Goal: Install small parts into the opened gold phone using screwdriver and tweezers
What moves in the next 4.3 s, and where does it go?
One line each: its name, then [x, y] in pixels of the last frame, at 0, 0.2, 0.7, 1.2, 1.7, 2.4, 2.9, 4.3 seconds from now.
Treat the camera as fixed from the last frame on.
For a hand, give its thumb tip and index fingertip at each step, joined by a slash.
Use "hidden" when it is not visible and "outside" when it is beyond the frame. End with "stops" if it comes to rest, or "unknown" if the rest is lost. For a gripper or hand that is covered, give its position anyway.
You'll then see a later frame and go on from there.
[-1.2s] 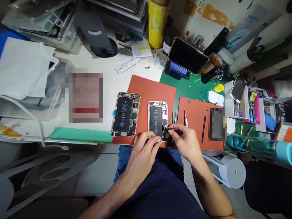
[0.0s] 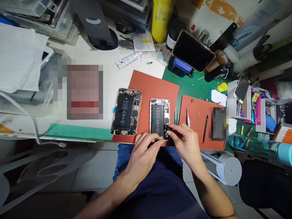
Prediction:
right hand: [170, 131]/[165, 126] [169, 131]/[165, 125] [172, 131]/[168, 126] [175, 130]/[165, 127] [170, 128]/[165, 128] [170, 128]/[167, 127] [170, 129]/[167, 127] [184, 140]/[180, 141]

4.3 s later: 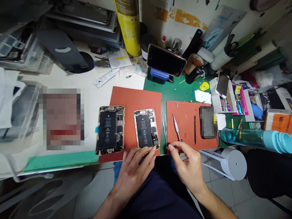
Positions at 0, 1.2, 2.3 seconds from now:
left hand: [152, 155]/[156, 150] [142, 146]/[145, 149] [131, 128]/[153, 120]
right hand: [173, 147]/[169, 149] [187, 117]/[184, 118] [176, 140]/[171, 144]

